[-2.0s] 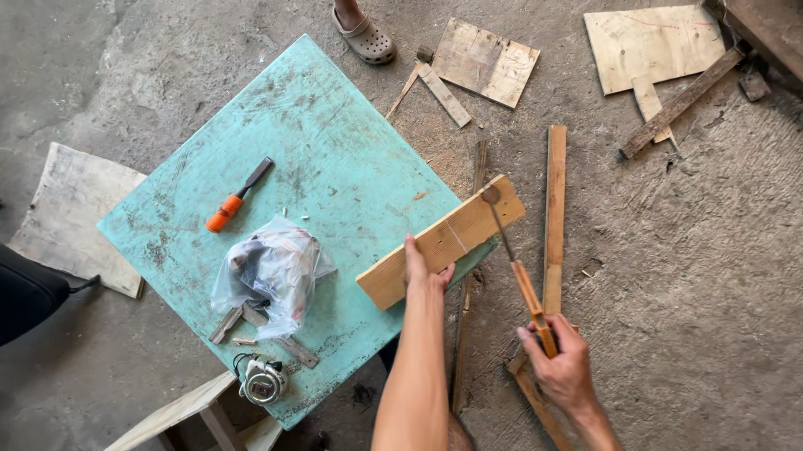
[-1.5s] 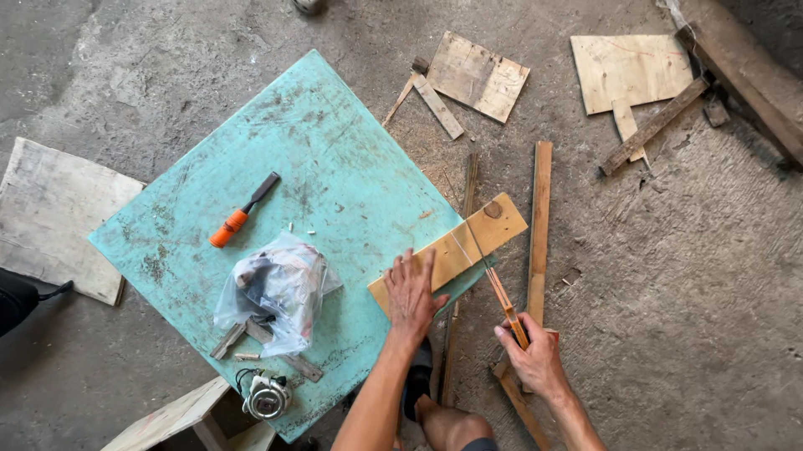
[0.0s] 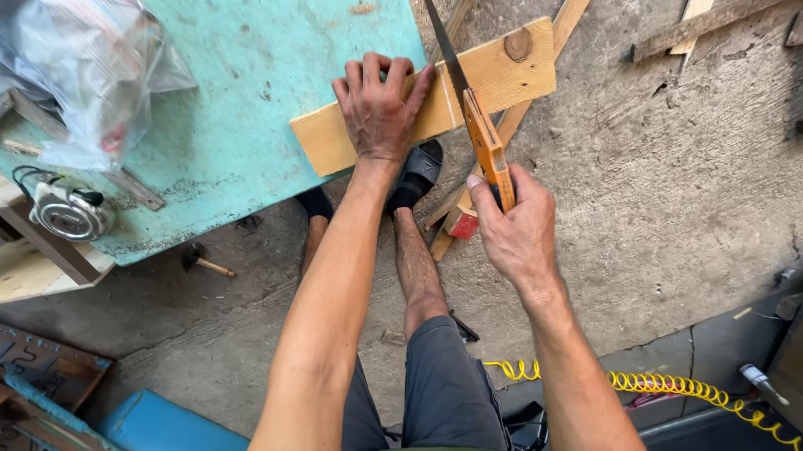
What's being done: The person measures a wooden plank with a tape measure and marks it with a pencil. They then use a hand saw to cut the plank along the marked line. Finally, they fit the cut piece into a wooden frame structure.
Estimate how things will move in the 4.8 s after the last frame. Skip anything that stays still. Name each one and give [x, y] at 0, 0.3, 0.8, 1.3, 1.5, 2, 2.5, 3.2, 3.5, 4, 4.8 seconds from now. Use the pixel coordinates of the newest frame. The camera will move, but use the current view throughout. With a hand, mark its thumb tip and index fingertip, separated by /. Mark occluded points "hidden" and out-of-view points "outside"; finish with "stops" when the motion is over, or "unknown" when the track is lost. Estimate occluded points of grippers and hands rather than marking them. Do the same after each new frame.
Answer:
hand saw with an orange handle: [468, 98] [463, 99] [468, 126] [472, 105] [485, 146] [481, 165] [487, 182] [479, 132] [443, 57] [472, 119] [482, 134]
left hand: [430, 71]/[408, 75] [433, 66]/[403, 74] [427, 56]/[398, 71] [430, 55]/[398, 70] [428, 51]/[398, 68] [426, 51]/[393, 66] [399, 49]/[382, 67] [395, 49]/[382, 69] [398, 57]/[386, 76] [396, 50]/[384, 68] [398, 54]/[388, 74]
right hand: [474, 186]/[486, 204] [476, 187]/[489, 198] [475, 195]/[483, 200] [495, 205]/[511, 223] [497, 222]/[513, 239] [500, 254]/[503, 258] [513, 272]/[523, 281] [502, 224]/[509, 239] [464, 144]/[473, 151] [493, 207]/[503, 205] [502, 208]/[505, 194]

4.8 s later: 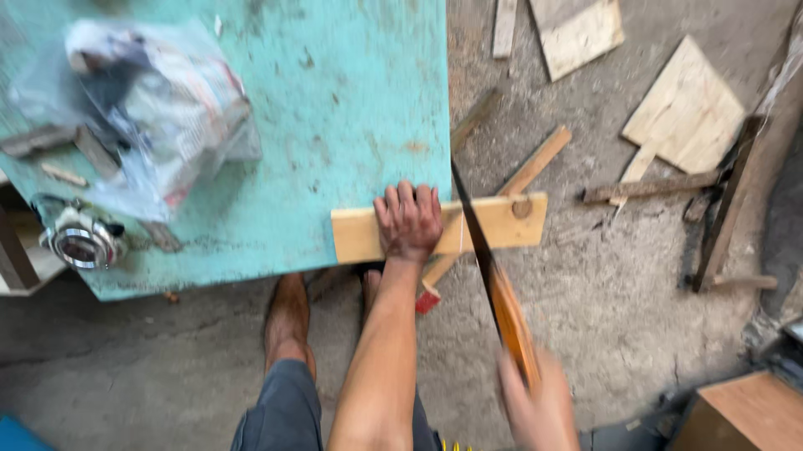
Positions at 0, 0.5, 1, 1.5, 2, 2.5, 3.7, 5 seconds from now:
hand saw with an orange handle: [493, 269] [517, 328] [475, 216] [473, 190] [484, 238] [526, 339] [524, 325] [528, 355]
right hand: [500, 338]/[502, 323] [507, 355]/[507, 344] [486, 295]/[488, 307] [475, 265]/[475, 279] [494, 320]/[498, 321] [518, 374]/[519, 345] [520, 364]/[522, 337] [513, 343]/[514, 331]

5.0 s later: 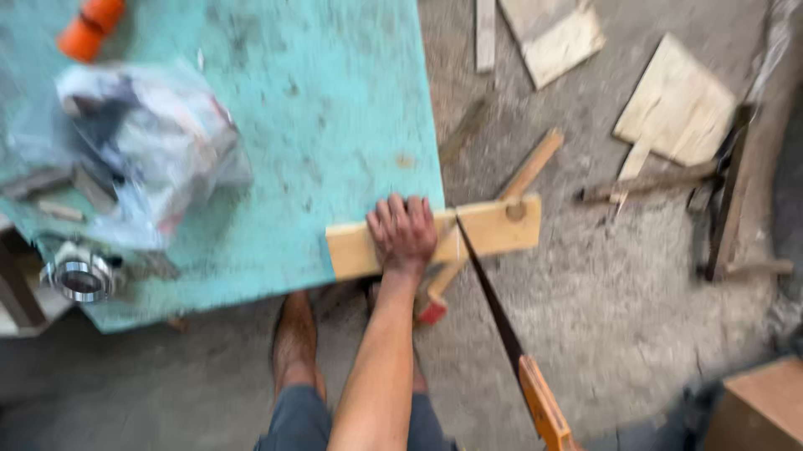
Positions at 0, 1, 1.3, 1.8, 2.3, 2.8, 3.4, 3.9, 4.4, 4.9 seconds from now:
light wooden plank with a knot: [437, 236] [431, 231] [430, 226] [431, 231] [429, 224] [428, 226] [433, 216] [436, 219] stops
hand saw with an orange handle: [522, 357] [447, 175] [446, 180] [463, 219] [456, 199] [467, 237] [506, 289] [490, 258] [459, 190] [456, 182]
right hand: [507, 346]/[507, 333] [459, 229]/[468, 187] [458, 224]/[464, 182] [484, 292]/[495, 253] [470, 268]/[477, 226] [490, 312]/[497, 268] [528, 354]/[529, 299] [513, 335]/[502, 273] [468, 247]/[479, 201] [464, 238]/[473, 198]

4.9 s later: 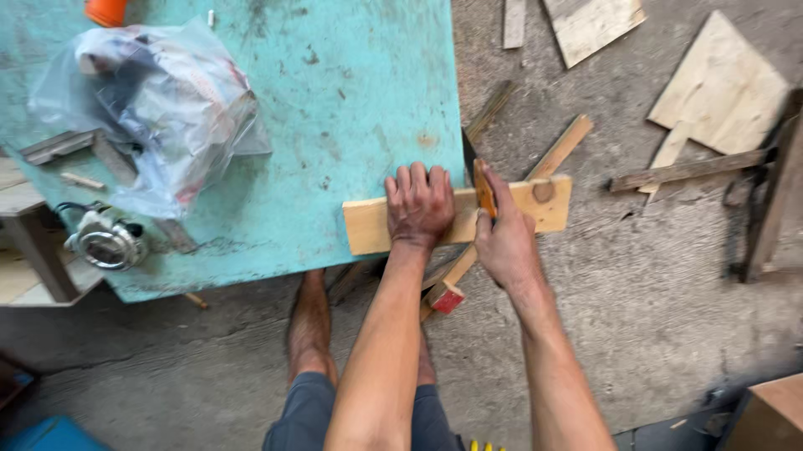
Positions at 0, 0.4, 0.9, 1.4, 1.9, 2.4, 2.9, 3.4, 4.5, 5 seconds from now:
light wooden plank with a knot: [458, 214] [451, 208] [462, 211] [458, 201] [451, 199] [453, 216] [461, 214] [458, 211] [451, 203] [453, 212]
hand saw with an orange handle: [479, 173] [473, 172] [480, 165] [486, 181] [491, 227] [511, 286] [534, 323] [545, 353] [495, 228] [475, 184]
right hand: [486, 230]/[496, 190] [478, 220]/[491, 174] [487, 229]/[491, 187] [497, 245]/[504, 204] [503, 286]/[510, 238] [518, 333]/[520, 279] [523, 346]/[535, 291] [529, 328]/[532, 273] [508, 288]/[507, 225] [481, 224]/[488, 177]

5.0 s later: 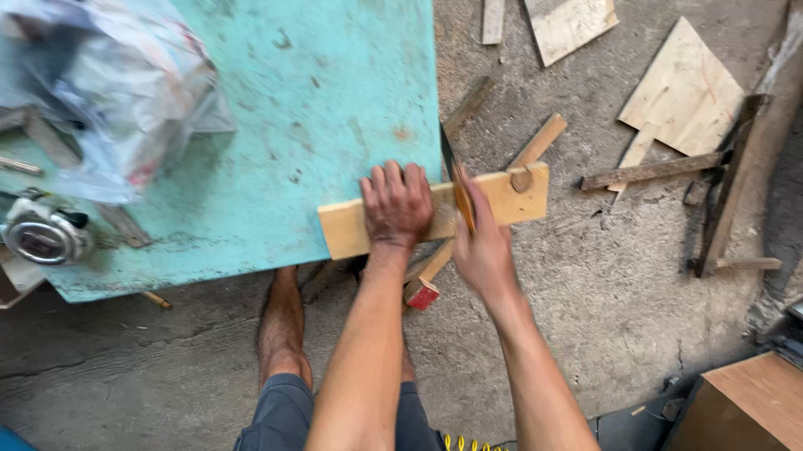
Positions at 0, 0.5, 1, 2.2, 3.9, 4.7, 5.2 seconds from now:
light wooden plank with a knot: [435, 210] [435, 222] [441, 201] [447, 200] [437, 230] [442, 208] [436, 200]
hand saw with an orange handle: [458, 182] [455, 184] [475, 203] [512, 280] [511, 342] [466, 191] [466, 212]
right hand: [463, 221]/[471, 174] [464, 239]/[469, 191] [480, 252]/[487, 207] [488, 300]/[495, 256] [511, 315]/[511, 280] [466, 241]/[473, 197] [484, 290]/[489, 246]

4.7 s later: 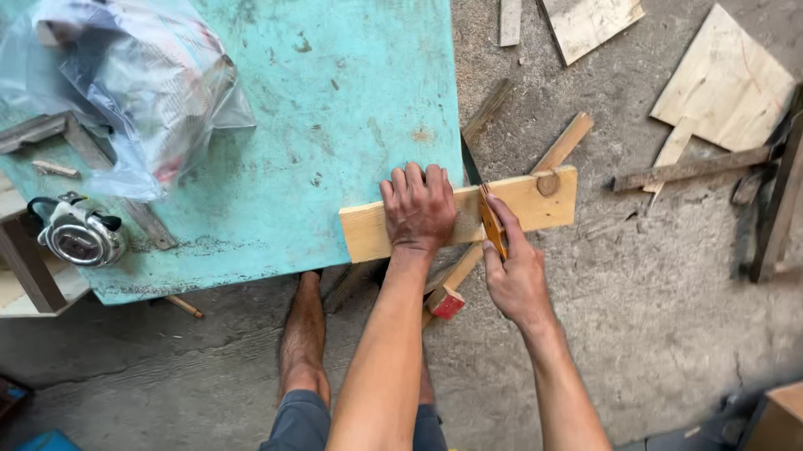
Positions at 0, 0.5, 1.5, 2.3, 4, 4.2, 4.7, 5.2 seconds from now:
light wooden plank with a knot: [459, 214] [453, 207] [453, 200] [455, 215] [450, 227] [451, 219] [452, 218] [448, 203]
hand saw with an orange handle: [484, 197] [484, 218] [484, 217] [482, 218] [532, 359] [484, 234] [480, 209] [476, 200]
right hand: [485, 248]/[491, 203] [505, 299]/[509, 253] [499, 269]/[504, 225] [496, 276]/[502, 228] [539, 358]/[523, 323] [505, 309]/[507, 261] [504, 287]/[505, 246] [486, 261]/[489, 223]

